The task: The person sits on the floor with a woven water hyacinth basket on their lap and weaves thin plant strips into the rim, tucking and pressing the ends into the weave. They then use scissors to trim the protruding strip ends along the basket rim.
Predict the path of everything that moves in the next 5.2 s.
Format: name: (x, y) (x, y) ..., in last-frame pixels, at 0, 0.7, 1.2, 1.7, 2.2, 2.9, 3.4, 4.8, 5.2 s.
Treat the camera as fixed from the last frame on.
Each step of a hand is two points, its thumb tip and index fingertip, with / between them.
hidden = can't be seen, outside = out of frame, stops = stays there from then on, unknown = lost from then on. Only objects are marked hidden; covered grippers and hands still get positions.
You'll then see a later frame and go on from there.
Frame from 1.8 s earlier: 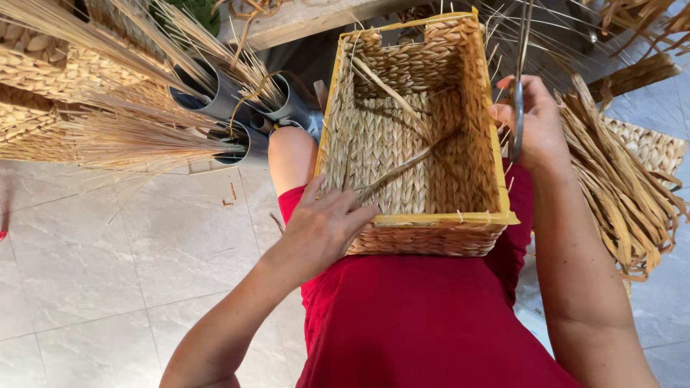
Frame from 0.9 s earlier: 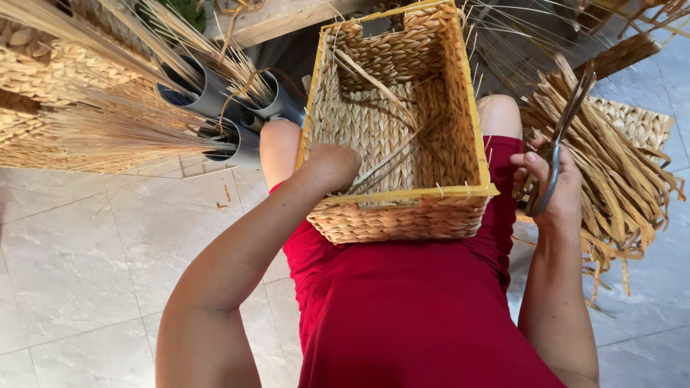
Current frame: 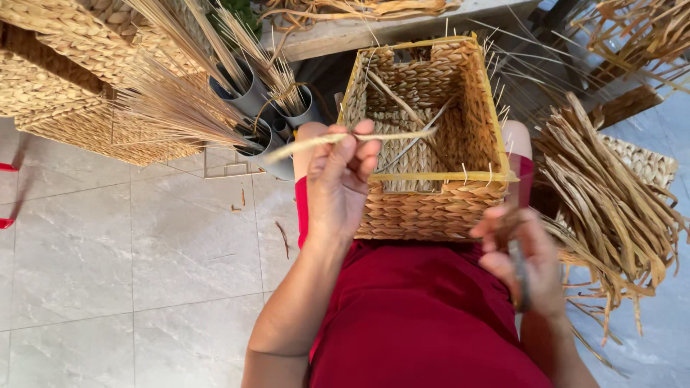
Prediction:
woven basket with yellow rim: (423, 140) (423, 140) (423, 140) (423, 140) (423, 140) (421, 139) (405, 133) stops
dark-handled metal scissors: (516, 257) (469, 187) (631, 153) (563, 159) stops
long dried water hyacinth strip: (347, 137) (360, 162) (332, 154) (407, 134) (433, 230) (557, 172) (424, 222) hidden hidden
left hand: (344, 140)/(343, 130) (367, 165)/(369, 155) (374, 215)/(372, 162) (396, 245)/(420, 212) (382, 229)/(388, 219) (336, 188)/(315, 153) (396, 245)/(390, 204) (355, 187)/(357, 155) (356, 188)/(358, 154)
right hand: (485, 254)/(495, 212) (449, 218)/(458, 185) (598, 155)/(638, 151) (622, 162)/(633, 148) (471, 238)/(474, 232) (548, 190)/(535, 193) (459, 235)/(453, 226) (398, 131)/(391, 130) (392, 134)/(378, 135)

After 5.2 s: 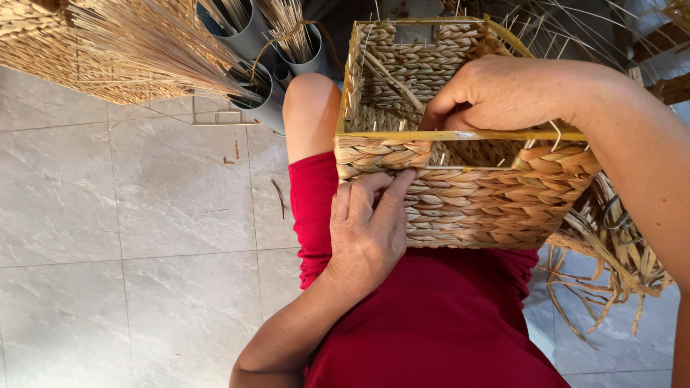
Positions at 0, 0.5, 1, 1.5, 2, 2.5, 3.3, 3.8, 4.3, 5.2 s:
woven basket with yellow rim: (458, 136) (458, 134) (456, 128) (455, 123) (453, 120) (450, 117) (447, 115) (442, 117) (444, 127) (461, 129)
long dried water hyacinth strip: hidden hidden hidden hidden hidden hidden hidden (410, 144) (419, 153) (436, 170)
left hand: (395, 201)/(407, 169) (395, 201)/(405, 166) (397, 199)/(408, 164) (400, 166)/(393, 158) (403, 160)/(390, 160) (396, 160)/(388, 152) (394, 153)/(388, 156) (399, 174)/(399, 164) (415, 177)/(426, 149) (393, 182)/(388, 181)
right hand: (441, 137)/(422, 133) (427, 143)/(413, 139) (418, 150)/(403, 146) (411, 149)/(403, 144) (406, 147)/(395, 144) (404, 145)/(388, 143) (398, 146)/(396, 141) (428, 133)/(419, 133) (446, 125)/(438, 122) (465, 205)/(475, 189)

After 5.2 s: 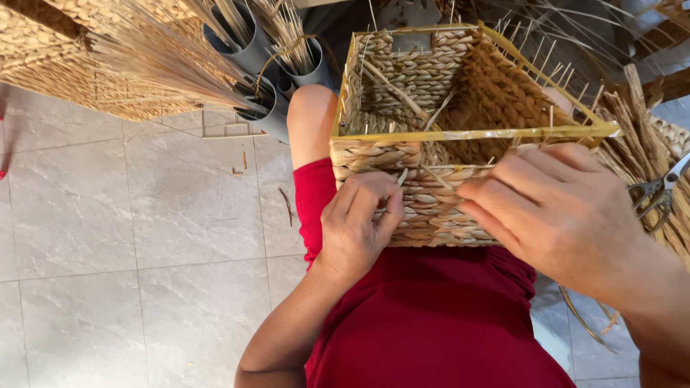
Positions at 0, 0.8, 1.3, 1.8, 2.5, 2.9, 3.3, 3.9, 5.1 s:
long dried water hyacinth strip: (436, 177) (434, 227) (458, 228) (464, 217) (492, 256) (464, 195) (470, 193) (450, 97) (434, 101)
left hand: (395, 189)/(390, 188) (415, 187)/(416, 165) (419, 172)/(417, 167) (418, 176)/(422, 162) (422, 179)/(424, 168) (419, 177)/(422, 166) (421, 179)/(421, 169) (403, 207)/(413, 188) (406, 213)/(423, 185)
right hand: (465, 209)/(474, 194) (458, 295)/(453, 263) (499, 301)/(495, 270) (539, 306)/(550, 255) (494, 205)/(476, 191) (468, 144)/(466, 140) (483, 141)/(461, 115) (446, 105)/(437, 109) (420, 115)/(420, 120)

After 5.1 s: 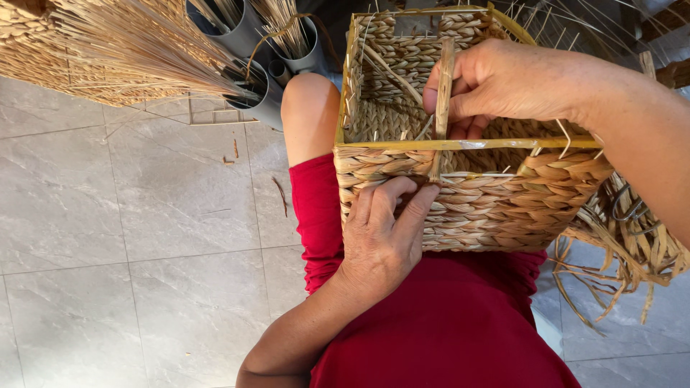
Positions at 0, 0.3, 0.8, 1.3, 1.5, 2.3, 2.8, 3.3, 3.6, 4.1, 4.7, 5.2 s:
woven basket with yellow rim: (460, 136) (460, 135) (461, 134) (465, 131) (468, 134) (473, 133) (473, 130) (472, 122) (473, 127) stops
long dried water hyacinth strip: (444, 92) (441, 94) (432, 98) (440, 131) (439, 155) (417, 210) (405, 205) (411, 216) (455, 244) (530, 253) (535, 250) (481, 271)
left hand: (413, 213)/(433, 185) (413, 211)/(432, 185) (433, 202)/(422, 187) (426, 214)/(417, 216) (421, 233)/(408, 235) (407, 242)/(425, 224) (382, 240)/(394, 250) (396, 268)/(405, 274) (452, 319)/(435, 289) (396, 190)/(395, 142) (399, 173)/(384, 149) (416, 191)/(429, 168)
right hand: (429, 107)/(427, 112) (432, 118)/(423, 123) (426, 143)/(423, 143) (516, 151)/(517, 127) (454, 191)/(463, 167) (452, 174)/(460, 167) (451, 172)/(461, 168) (451, 166)/(464, 161) (439, 213)/(436, 194) (465, 200)/(469, 191) (474, 202)/(474, 195) (444, 247)/(453, 232)

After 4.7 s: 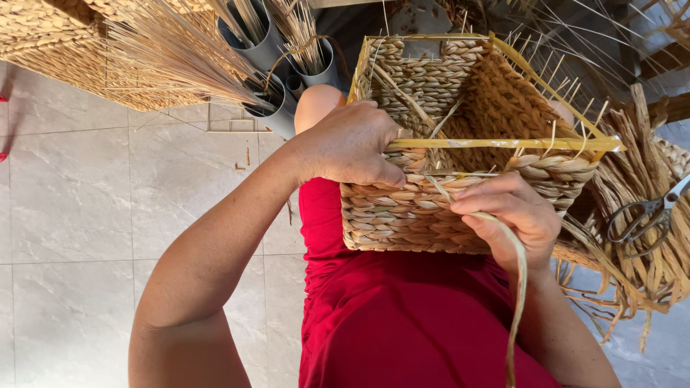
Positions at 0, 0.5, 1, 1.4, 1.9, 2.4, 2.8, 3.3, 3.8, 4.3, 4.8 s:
woven basket with yellow rim: (467, 143) (466, 142) (452, 146) stops
long dried water hyacinth strip: (520, 259) (466, 274) (500, 122) (473, 79) (482, 202) (446, 165) (479, 154) (449, 102) (444, 105) (432, 113) (425, 113)
left hand: (397, 181)/(384, 159) (410, 197)/(422, 175) (376, 183)/(378, 171) (426, 167)/(423, 154) (417, 171)/(412, 167) (418, 172)/(414, 169) (422, 169)/(412, 169) (412, 200)/(427, 179) (414, 206)/(429, 180) (408, 214)/(428, 188) (428, 195)/(431, 186)
right hand: (464, 212)/(464, 204) (434, 250)/(441, 235) (556, 84)/(546, 82) outside/(519, 3) (509, 169)/(493, 163) (468, 155)/(470, 148) (536, 99)/(496, 77) (449, 96)/(443, 101) (429, 107)/(425, 114) (423, 122)/(420, 133) (442, 133)/(421, 109)

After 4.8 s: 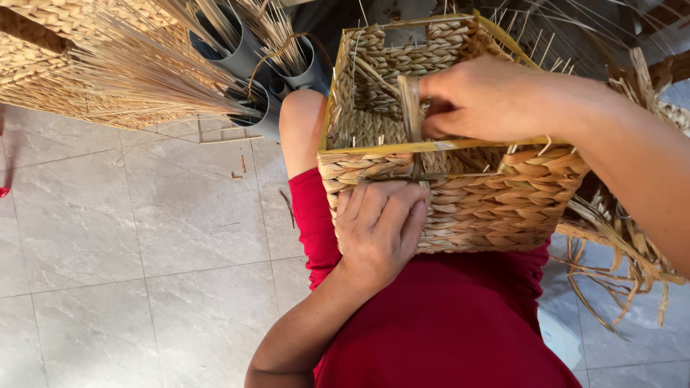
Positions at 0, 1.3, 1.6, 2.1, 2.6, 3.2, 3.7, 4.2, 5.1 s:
woven basket with yellow rim: (444, 140) (450, 132) (451, 128) (451, 128) (449, 129) (452, 129) (448, 130) (448, 134) (447, 138)
long dried water hyacinth strip: (411, 110) hidden (546, 79) (497, 91) (429, 151) (454, 81) (430, 106) (425, 115) (424, 123)
left hand: (422, 197)/(423, 189) (410, 183)/(419, 160) (426, 165)/(420, 160) (423, 169)/(414, 168) (420, 179)/(413, 168) (423, 169)/(414, 170) (416, 200)/(432, 176) (418, 203)/(433, 180) (423, 200)/(429, 185)

